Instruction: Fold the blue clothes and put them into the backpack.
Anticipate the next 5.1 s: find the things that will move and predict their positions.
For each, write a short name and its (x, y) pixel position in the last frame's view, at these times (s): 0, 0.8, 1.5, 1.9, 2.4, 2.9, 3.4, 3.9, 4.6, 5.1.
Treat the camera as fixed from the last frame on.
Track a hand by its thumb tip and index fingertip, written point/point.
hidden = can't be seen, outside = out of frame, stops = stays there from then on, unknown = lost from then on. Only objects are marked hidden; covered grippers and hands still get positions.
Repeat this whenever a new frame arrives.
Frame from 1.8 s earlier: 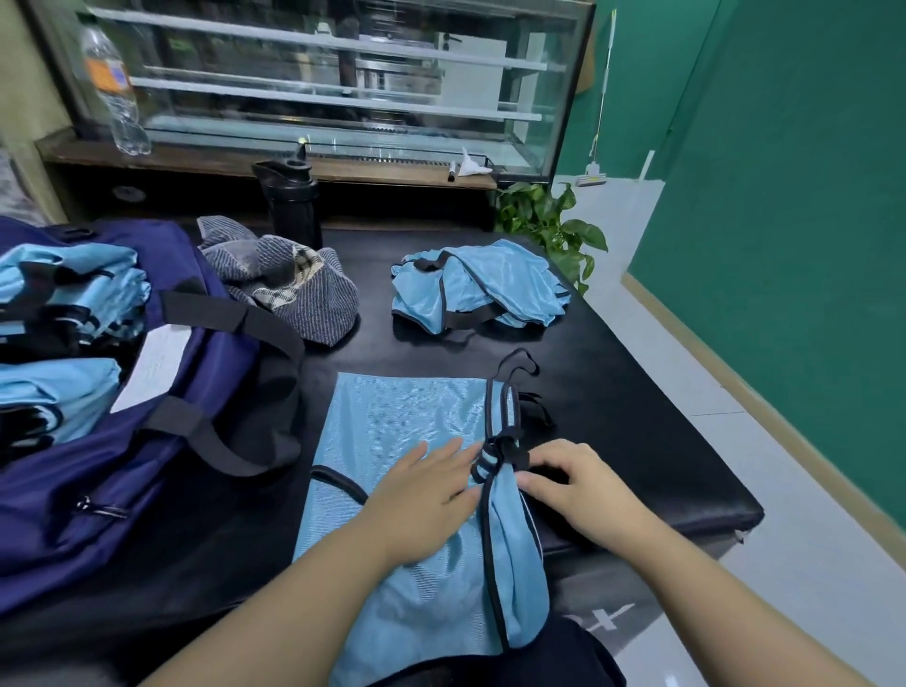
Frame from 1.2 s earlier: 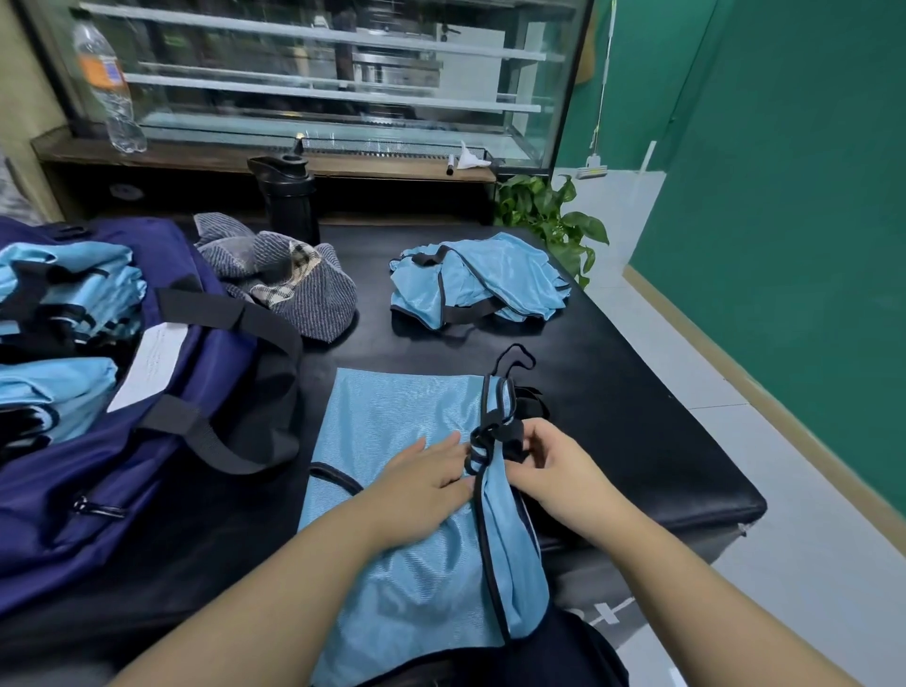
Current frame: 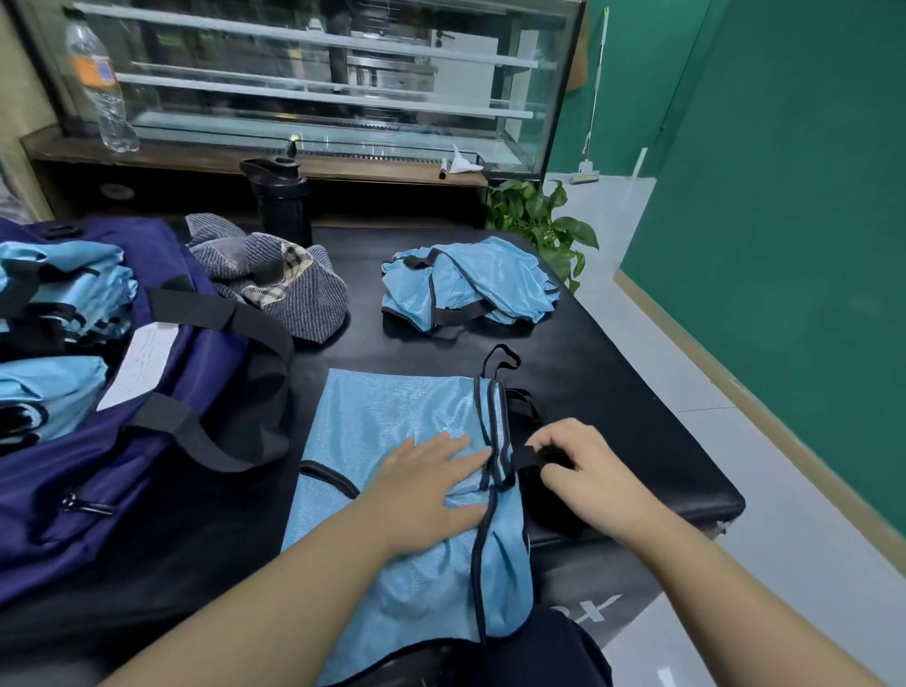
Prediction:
light blue vest with black trim: (413, 507) (413, 506) (414, 502) (414, 500) (412, 434) (415, 471) (415, 475) (409, 461) (395, 472) (402, 451)
left hand: (488, 503)/(491, 439) (418, 422)/(435, 403) (362, 378)/(354, 378) (348, 380)/(335, 380) (308, 315)/(316, 320) (314, 533)/(330, 532) (360, 430)/(380, 420) (316, 435)/(315, 436) (281, 529)/(365, 497) (338, 471)/(354, 477)
right hand: (539, 469)/(521, 458) (478, 416)/(497, 428) (482, 404)/(492, 392) (483, 399)/(484, 387) (495, 348)/(494, 326) (551, 517)/(528, 483) (436, 531)/(434, 495) (450, 492)/(432, 494) (466, 549)/(444, 513) (467, 448)/(456, 467)

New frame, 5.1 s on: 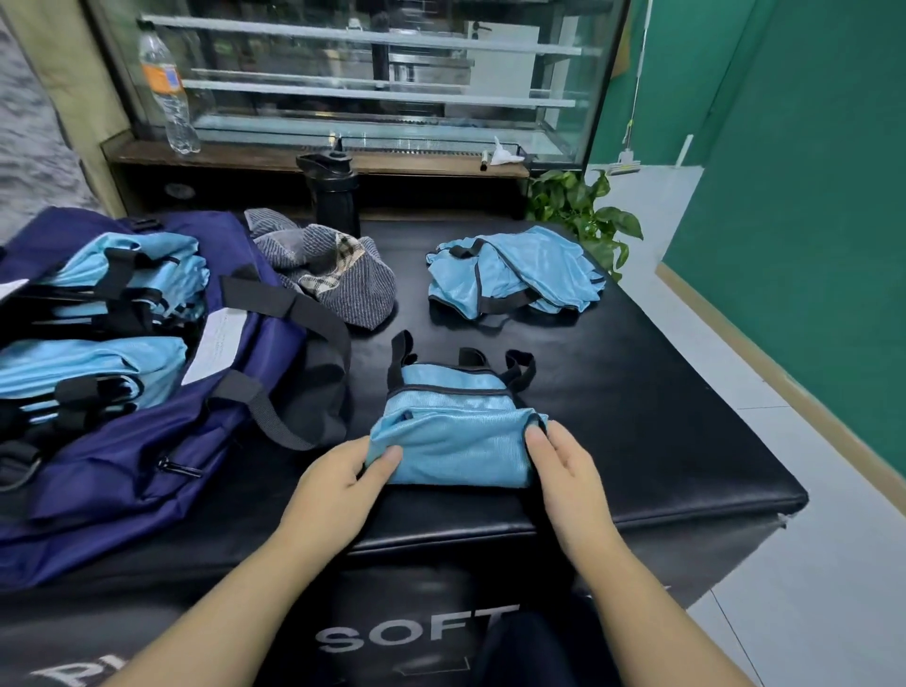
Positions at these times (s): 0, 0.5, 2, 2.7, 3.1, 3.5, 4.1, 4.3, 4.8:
light blue vest with black trim: (457, 429) (443, 458) (342, 445) (217, 369) (157, 376) (142, 353) (153, 363) (136, 369) (145, 391)
left hand: (398, 445)/(411, 452) (377, 435)/(388, 458) (315, 375)/(273, 323) outside outside outside (55, 307)/(49, 329) (53, 311)/(95, 324) (14, 372)/(95, 351)
right hand: (521, 428)/(509, 447) (503, 437)/(510, 465) (304, 390)/(331, 385) (187, 309)/(181, 323) (148, 322)/(156, 315) (158, 326)/(130, 310) (104, 328)/(89, 334) (81, 342)/(73, 367) (81, 390)/(103, 346)

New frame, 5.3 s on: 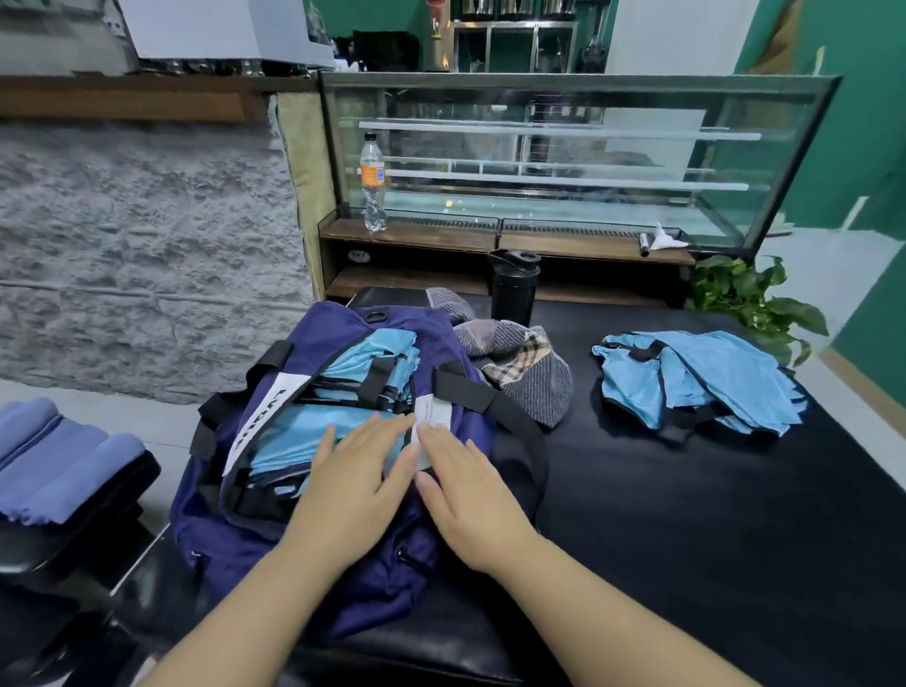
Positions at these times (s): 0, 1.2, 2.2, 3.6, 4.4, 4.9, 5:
light blue vest with black trim: (698, 378) (698, 378) (712, 416) (612, 560) (617, 579) stops
left hand: (414, 449)/(420, 410) (584, 518)/(576, 497) (577, 521)/(574, 496) (577, 504)/(577, 509) (566, 571)/(567, 529) (571, 578)/(580, 554) (567, 576)/(580, 554)
right hand: (413, 466)/(415, 418) (721, 422)/(745, 407) (686, 487)/(734, 511) (708, 566)/(670, 526) (693, 470)/(683, 448) (676, 448)/(678, 444) (683, 444)/(684, 431)

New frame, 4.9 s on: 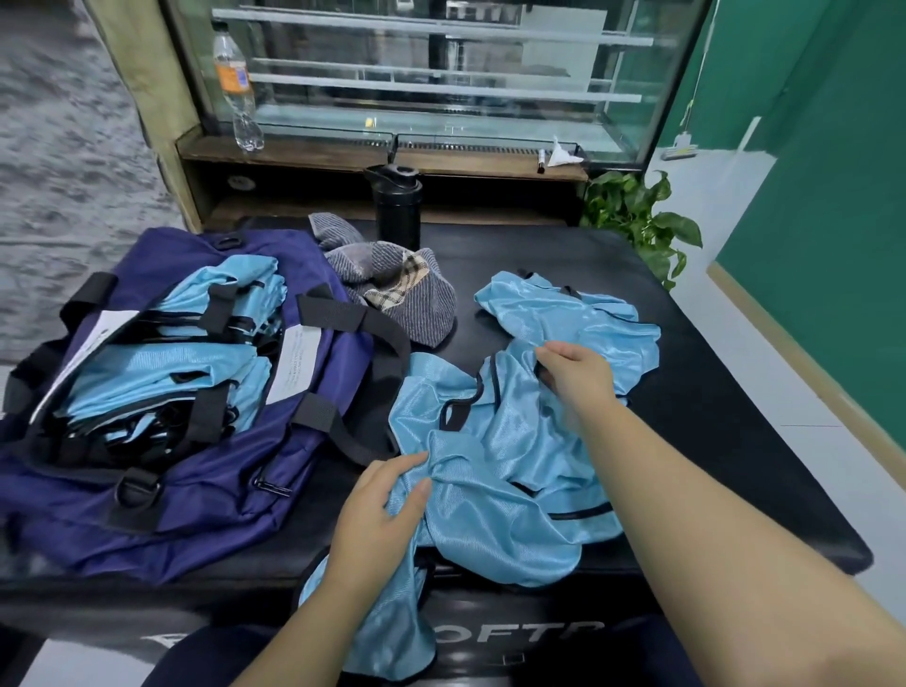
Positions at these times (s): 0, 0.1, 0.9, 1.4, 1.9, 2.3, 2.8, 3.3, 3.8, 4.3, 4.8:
light blue vest with black trim: (478, 482) (479, 478) (497, 481) (472, 504) (473, 531) (480, 504) (489, 507) (488, 505) (468, 513) (470, 514) (481, 508)
left hand: (428, 480)/(433, 457) (424, 479)/(434, 457) (436, 282)/(449, 243) (399, 268)/(416, 228) (443, 324)/(457, 300) (444, 349)/(478, 345) (422, 386)/(441, 399) (470, 396)/(498, 387) (486, 363)/(457, 407) (487, 401)/(473, 421) (461, 370)/(457, 396)
right hand: (536, 353)/(540, 350) (538, 349)/(541, 337) (523, 291)/(507, 222) (504, 282)/(483, 247) (475, 328)/(468, 336) (581, 402)/(577, 390) (602, 478)/(605, 468) (598, 363)/(612, 391) (496, 407)/(470, 398) (525, 361)/(530, 364) (572, 359)/(563, 312)

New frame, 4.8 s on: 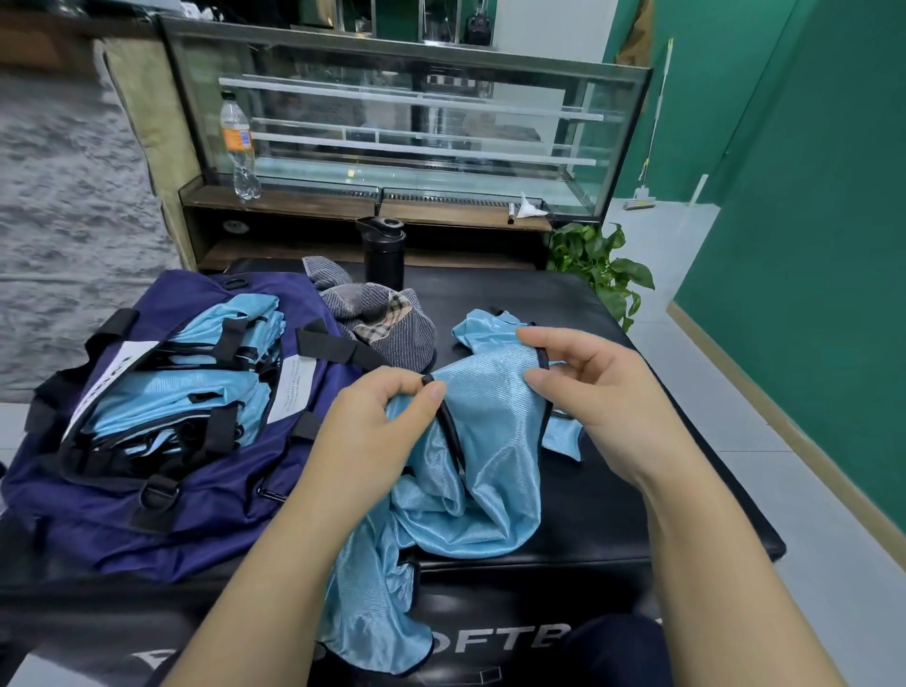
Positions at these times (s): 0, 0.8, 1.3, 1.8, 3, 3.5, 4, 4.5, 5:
light blue vest with black trim: (453, 489) (450, 500) (454, 489) (457, 487) (467, 493) (466, 497) (472, 500) (465, 499) (481, 509)
left hand: (438, 382)/(435, 402) (439, 391)/(445, 417) (426, 386)/(422, 421) (485, 378)/(480, 389) (429, 396)/(462, 376) (477, 405)/(500, 382) (457, 381)/(443, 380) (476, 387)/(474, 379) (522, 397)/(509, 420)
right hand: (520, 373)/(511, 338) (494, 417)/(499, 418) (520, 363)/(511, 376) (538, 350)/(527, 386) (583, 351)/(577, 365) (490, 391)/(481, 392) (468, 405)/(458, 383) (534, 387)/(523, 384) (553, 407)/(549, 416)

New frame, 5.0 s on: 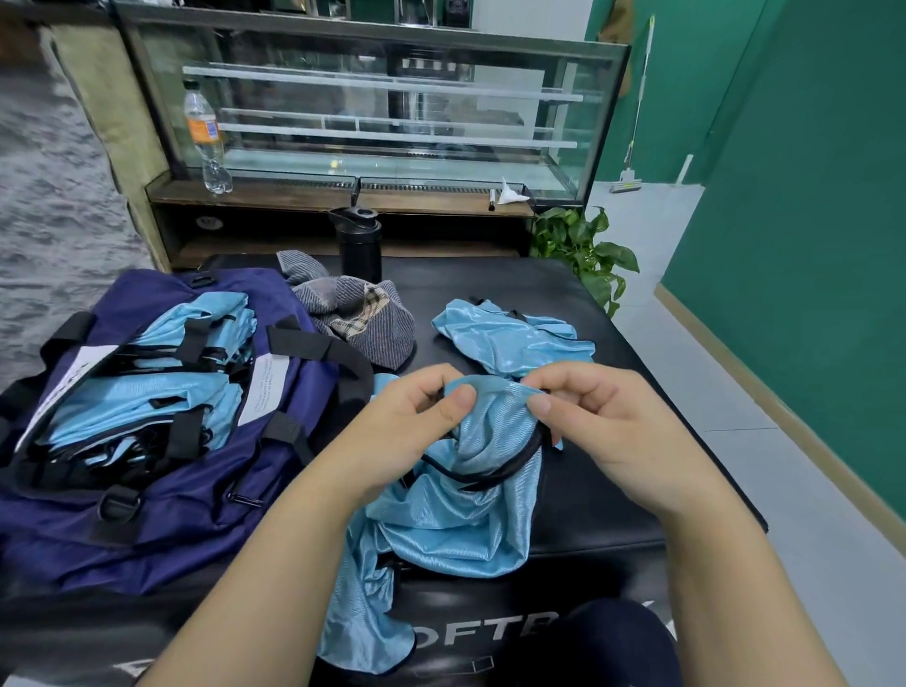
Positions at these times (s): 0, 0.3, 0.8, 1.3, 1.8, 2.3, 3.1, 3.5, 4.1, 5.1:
light blue vest with black trim: (446, 510) (440, 482) (506, 364) (619, 444) (608, 472) (475, 395) (525, 506) (552, 413) (452, 380) (439, 439)
left hand: (487, 390)/(477, 414) (496, 356)/(462, 355) (483, 95)/(497, 40) unknown
right hand: (520, 399)/(512, 410) (553, 359)/(536, 360) (649, 28)/(585, 21) unknown

